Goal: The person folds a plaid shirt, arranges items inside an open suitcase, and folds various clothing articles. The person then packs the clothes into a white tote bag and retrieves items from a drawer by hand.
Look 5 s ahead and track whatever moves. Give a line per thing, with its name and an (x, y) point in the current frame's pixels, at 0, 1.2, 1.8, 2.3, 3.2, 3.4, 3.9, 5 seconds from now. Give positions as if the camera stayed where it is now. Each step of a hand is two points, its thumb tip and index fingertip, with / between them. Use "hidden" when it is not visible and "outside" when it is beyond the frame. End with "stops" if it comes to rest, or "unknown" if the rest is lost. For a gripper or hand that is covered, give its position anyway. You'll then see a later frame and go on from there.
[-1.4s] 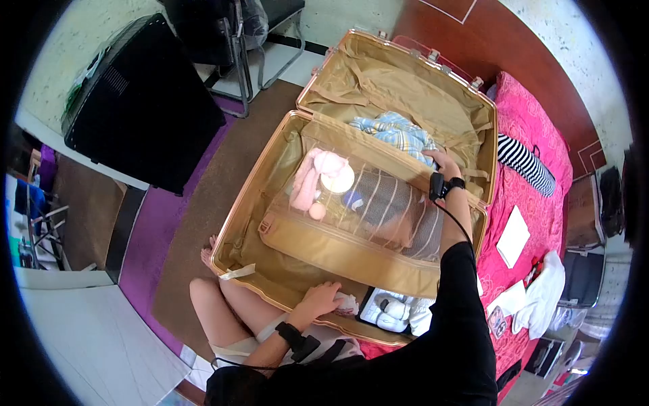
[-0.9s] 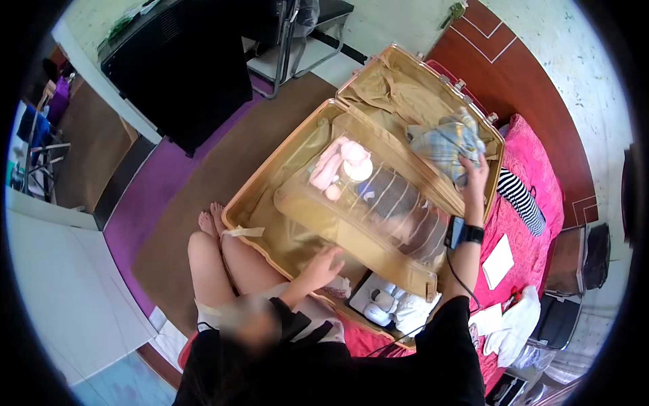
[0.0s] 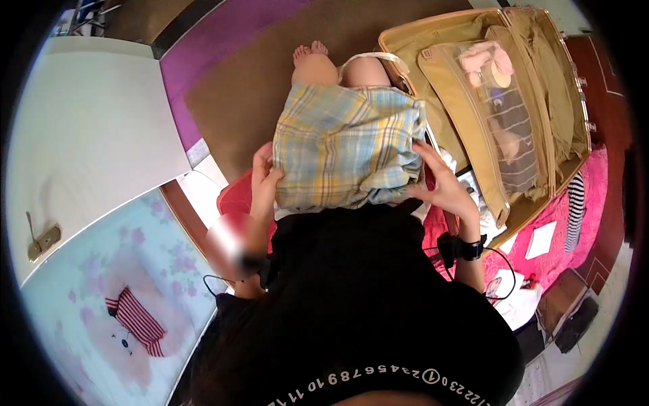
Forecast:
blue and yellow plaid shirt: (347, 146) (356, 148) (301, 134) (317, 142) (389, 123) (389, 127) (434, 160) (448, 244)
left hand: (282, 168)/(275, 141) (362, 190)/(365, 175) (199, 147)/(214, 126) (185, 163)/(208, 143) (342, 128)/(348, 101) (329, 131)/(338, 109) (232, 127)/(225, 112) (214, 331)/(220, 296)
right hand: (414, 187)/(414, 145) (424, 118)/(426, 104) (389, 152)/(420, 121) (415, 144)/(417, 129) (429, 163)/(441, 130) (458, 170)/(463, 160) (574, 211)/(581, 180) (365, 327)/(354, 297)

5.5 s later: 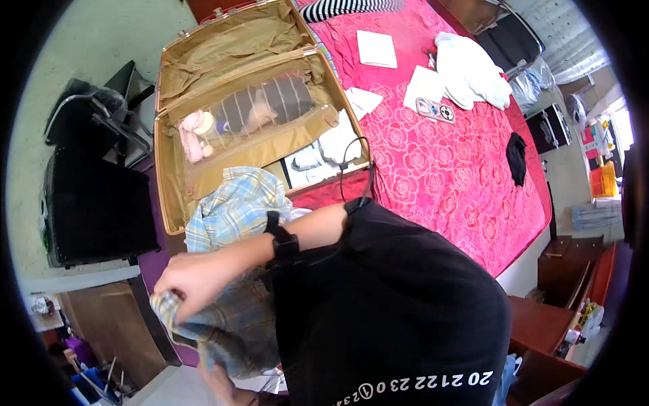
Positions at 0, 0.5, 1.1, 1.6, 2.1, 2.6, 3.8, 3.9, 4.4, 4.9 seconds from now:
blue and yellow plaid shirt: (233, 239) (256, 220) (233, 261) (548, 116) (454, 168) (451, 155) (420, 133) stops
cream fabric strap: hidden hidden hidden hidden hidden hidden (180, 332) (175, 323) (177, 255) (195, 223)
left hand: (210, 357)/(197, 348) (237, 304)/(224, 285) (127, 319)/(143, 249) (293, 184)/(299, 173) (177, 250)/(176, 246) (228, 263)/(216, 263) (165, 357)/(168, 364) (161, 355)/(162, 362) (195, 278)/(162, 268) (183, 248)/(185, 236)
right hand: (183, 326)/(175, 303) (202, 331)/(185, 318) (242, 204)/(228, 174) (570, 134)/(581, 123) (422, 170)/(432, 158) (420, 165)/(433, 156) (209, 314)/(210, 314) (199, 291)/(205, 293) (165, 261)/(170, 256) (171, 205)/(179, 217)

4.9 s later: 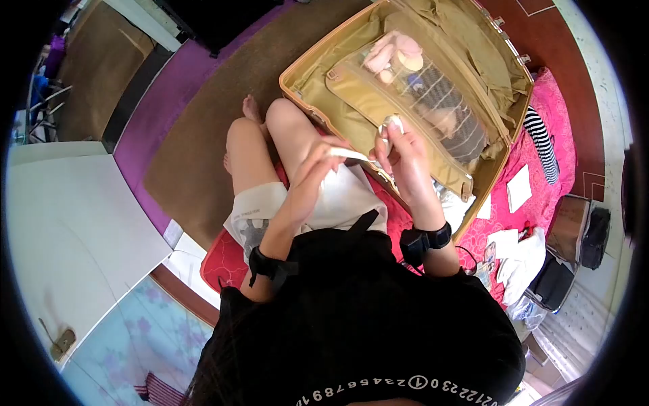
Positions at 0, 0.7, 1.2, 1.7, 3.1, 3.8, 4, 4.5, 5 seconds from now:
cream fabric strap: (373, 154) (427, 150) (466, 170) (463, 169) (467, 174) stops
left hand: (333, 155)/(347, 145) (422, 141)/(428, 145) (429, 172)/(432, 160) (417, 176)/(422, 163) (409, 179)/(419, 164) stops
right hand: (394, 121)/(382, 138) (423, 158)/(421, 158) (461, 171)/(469, 177) (459, 175)/(462, 175) (463, 176)/(465, 180) (462, 176)/(466, 177) (460, 176)/(464, 179) (465, 179)/(468, 180) (467, 178)/(472, 175)

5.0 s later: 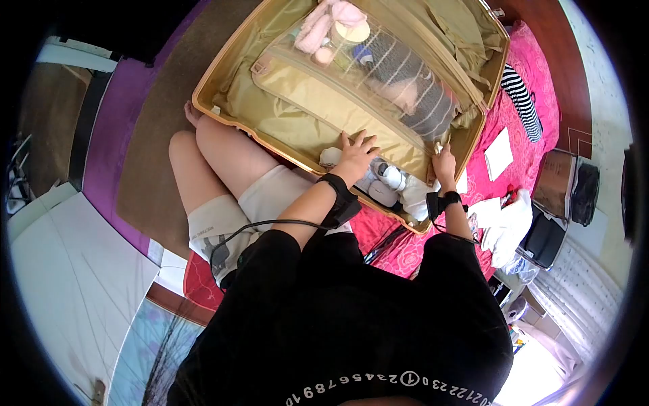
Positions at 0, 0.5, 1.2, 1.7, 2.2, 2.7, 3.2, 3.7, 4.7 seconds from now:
cream fabric strap: (438, 147) (414, 131) (401, 129) (296, 43) (353, 47) (326, 81) (331, 45) (321, 53) (320, 57)
tan suitcase divider with mesh zip pocket: (357, 86) (357, 86) (357, 86) (357, 86) (357, 86) (365, 88) (364, 76) (365, 72) (369, 75)
left hand: (366, 168)/(378, 149) (365, 173)/(378, 151) (361, 171)/(376, 150) (371, 157)/(375, 143) (346, 120)/(346, 116) (311, 56)/(313, 55) (301, 51)/(313, 46) (303, 51)/(313, 49) (323, 68)/(323, 69)
right hand: (437, 153)/(443, 149) (414, 138)/(415, 130) (397, 136)/(399, 125) (287, 59)/(287, 45) (349, 55)/(355, 44) (319, 91)/(320, 88) (321, 53)/(329, 40) (323, 62)/(323, 51) (331, 76)/(329, 65)

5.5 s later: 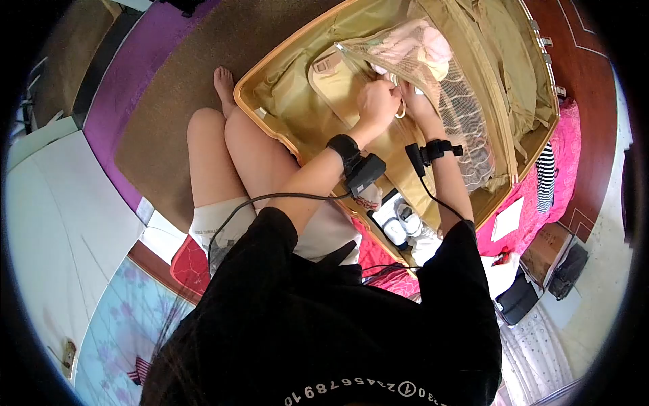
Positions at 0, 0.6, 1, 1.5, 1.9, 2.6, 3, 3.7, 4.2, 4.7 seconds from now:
cream fabric strap: (399, 93) (407, 82) stops
tan suitcase divider with mesh zip pocket: (426, 107) (429, 112) (426, 116) (419, 114) (416, 116) (414, 116) (411, 115) (425, 128) (423, 133) (441, 185)
left hand: (395, 88)/(392, 92) (402, 103)/(409, 90) (403, 97)/(410, 98) (341, 55)/(344, 51) (335, 53)/(335, 41) (333, 52)/(337, 47) (334, 51)/(338, 49) (337, 49)/(332, 53) (328, 52)/(325, 59) (349, 96)/(354, 78)
right hand: (401, 84)/(403, 76) (406, 85)/(410, 88) (398, 110)/(401, 106) (386, 104)/(393, 94) (351, 79)/(354, 76) (386, 100)/(390, 97) (341, 48)/(354, 46) (363, 70)/(369, 65) (456, 209)/(463, 207) (445, 318)/(447, 320)

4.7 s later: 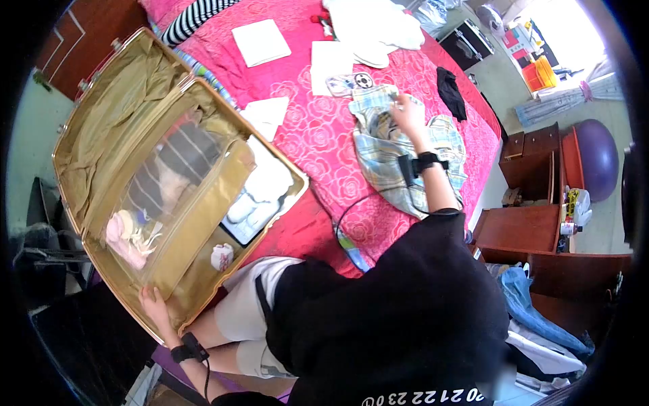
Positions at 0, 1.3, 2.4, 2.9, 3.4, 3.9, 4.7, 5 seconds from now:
small black garment: (450, 93) (417, 92) (172, 375) (179, 388) (179, 390) (187, 394) (198, 381) (181, 391)
left hand: (155, 290)/(146, 285) (158, 376)/(154, 370) (186, 388)/(181, 376) (201, 400)/(193, 391) (222, 379)/(212, 371) (221, 387)/(231, 382) (211, 385)/(213, 369) (199, 394)/(200, 386)
right hand: (394, 106)/(400, 99) (416, 102)/(418, 95) (106, 336)/(102, 326) (116, 339)/(110, 331) (158, 384)/(140, 374) (147, 388)/(133, 383) (185, 359)/(174, 348) (165, 363)/(148, 350)

